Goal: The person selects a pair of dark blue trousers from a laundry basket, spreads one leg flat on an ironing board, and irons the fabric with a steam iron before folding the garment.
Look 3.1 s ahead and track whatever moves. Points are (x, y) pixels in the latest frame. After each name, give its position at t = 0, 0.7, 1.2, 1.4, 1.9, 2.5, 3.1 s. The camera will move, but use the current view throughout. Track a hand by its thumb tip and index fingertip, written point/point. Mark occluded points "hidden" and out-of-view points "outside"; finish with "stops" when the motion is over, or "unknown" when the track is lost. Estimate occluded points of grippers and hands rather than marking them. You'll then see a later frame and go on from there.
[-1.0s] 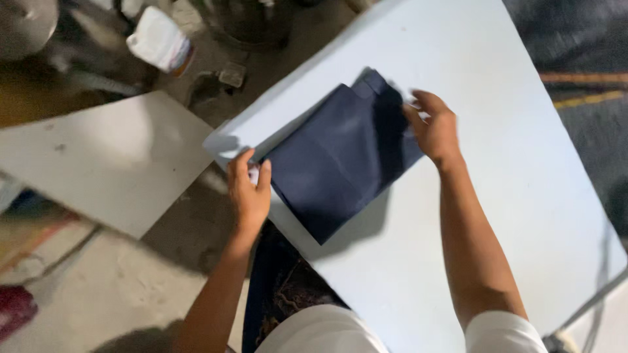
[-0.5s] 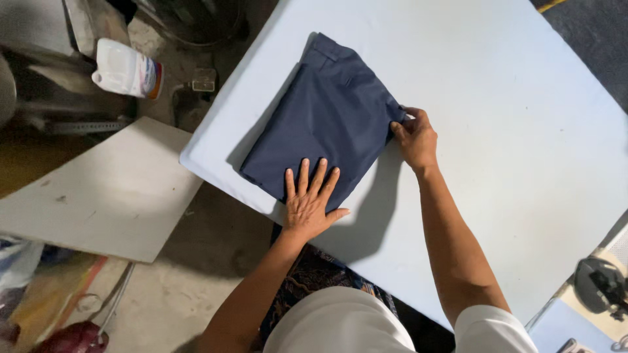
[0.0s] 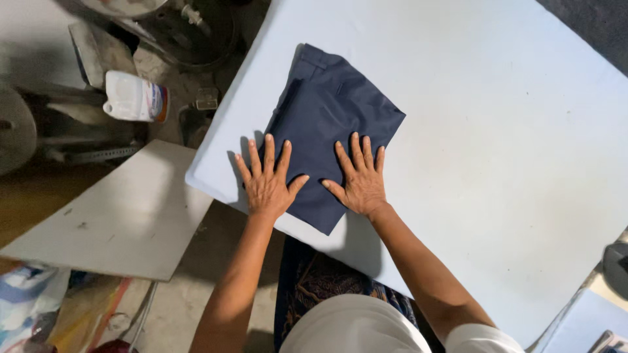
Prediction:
folded dark blue trousers: (328, 133) (328, 133) (325, 141) (321, 149) (379, 181) (378, 185) (381, 195)
left hand: (306, 174)/(286, 139) (305, 173)/(286, 139) (286, 148)/(260, 128) (290, 159)/(271, 152) (378, 244)/(370, 240) (359, 175)/(336, 139) (368, 188)/(370, 165)
right hand: (321, 180)/(339, 139) (309, 206)/(314, 170) (346, 200)/(356, 194) (336, 214)/(339, 206) (462, 215)/(465, 212) (415, 240)/(421, 244) (425, 264)/(437, 251)

